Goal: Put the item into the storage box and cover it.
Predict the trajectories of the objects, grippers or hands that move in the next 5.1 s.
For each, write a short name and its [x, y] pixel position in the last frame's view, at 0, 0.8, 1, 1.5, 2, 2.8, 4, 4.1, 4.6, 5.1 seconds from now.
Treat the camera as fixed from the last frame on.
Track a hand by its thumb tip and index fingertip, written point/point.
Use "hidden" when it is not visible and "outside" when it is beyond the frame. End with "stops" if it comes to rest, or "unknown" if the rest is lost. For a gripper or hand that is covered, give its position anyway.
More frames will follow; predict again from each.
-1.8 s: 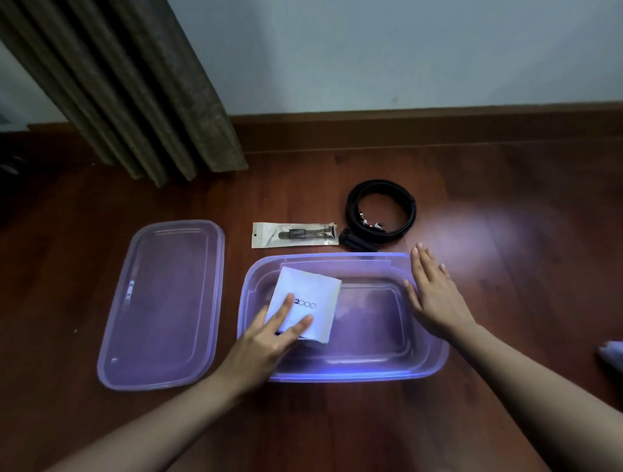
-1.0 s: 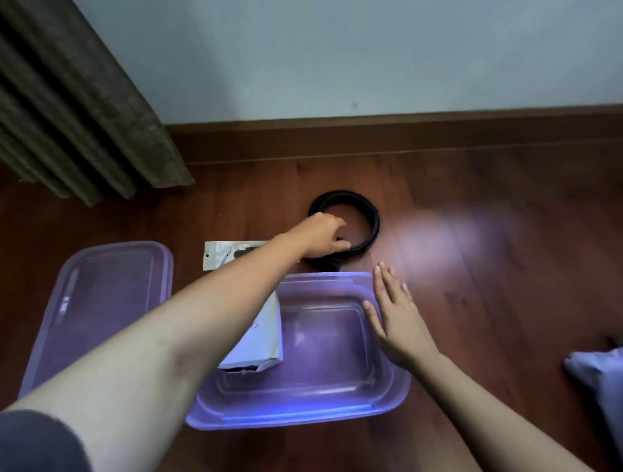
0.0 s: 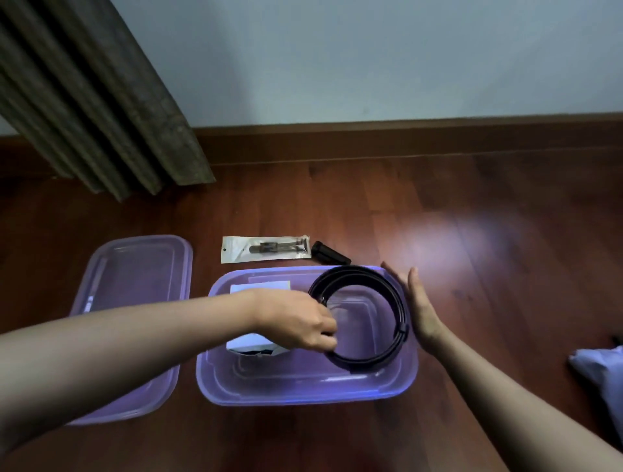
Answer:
coiled black belt: [358, 317] [346, 326] stops
small black cylindrical item: [331, 254] [331, 254] [335, 258] [351, 303] [346, 325] stops
watch strap in white plastic packet: [266, 248] [266, 248] [266, 248] [266, 248] [266, 248] [297, 225] [266, 381] stops
translucent purple lid: [131, 307] [131, 307] [131, 307] [131, 307] [131, 307] [131, 307] [131, 307] [131, 307] [106, 330] [94, 326]
left hand: [307, 333]/[313, 333] [325, 252]/[332, 251] [327, 250]/[331, 248] [353, 305]/[339, 302] [353, 272]/[339, 274] [286, 246]/[283, 228] [256, 373]/[261, 322] [240, 348]/[239, 293] [88, 329]/[47, 328] [47, 319]/[34, 319]
right hand: [405, 267]/[375, 262] [390, 276]/[379, 262] [391, 276]/[379, 262] [393, 277]/[381, 265] [391, 277]/[381, 264] [362, 274]/[375, 239] [306, 374]/[310, 330] [284, 362]/[302, 310] [119, 341]/[155, 295] [129, 303]/[181, 292]

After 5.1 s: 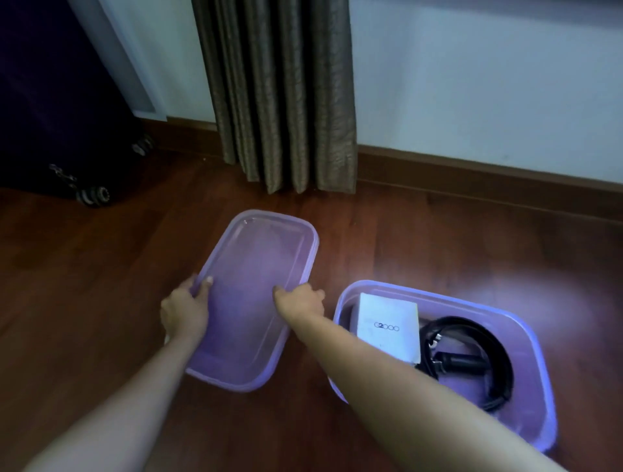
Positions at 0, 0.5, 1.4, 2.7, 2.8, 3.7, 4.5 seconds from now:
white G2000 cardboard box: [387, 330] [387, 330] [387, 330] [385, 331] [384, 331] [245, 239] [130, 212]
coiled black belt: [464, 364] [464, 364] [464, 364] [468, 361] [469, 362] [337, 263] [206, 234]
small black cylindrical item: [460, 364] [460, 364] [460, 364] [464, 363] [465, 364] [339, 269] [211, 239]
watch strap in white plastic packet: [402, 395] [402, 395] [402, 395] [406, 393] [405, 394] [246, 297] [116, 254]
translucent purple lid: [251, 297] [379, 288] [416, 355] [427, 361] [427, 359] [293, 267] [171, 233]
translucent purple storage box: [441, 364] [441, 364] [441, 364] [441, 365] [441, 365] [292, 265] [154, 229]
left hand: [205, 279]/[191, 276] [370, 240]/[361, 224] [437, 304]/[423, 283] [341, 306]/[330, 297] [343, 308]/[334, 307] [203, 217]/[194, 244] [92, 192]/[80, 215]
right hand: [276, 284]/[309, 286] [484, 260]/[501, 256] [533, 372]/[543, 354] [535, 363]/[542, 345] [537, 363]/[529, 354] [395, 242]/[401, 243] [230, 218]/[251, 224]

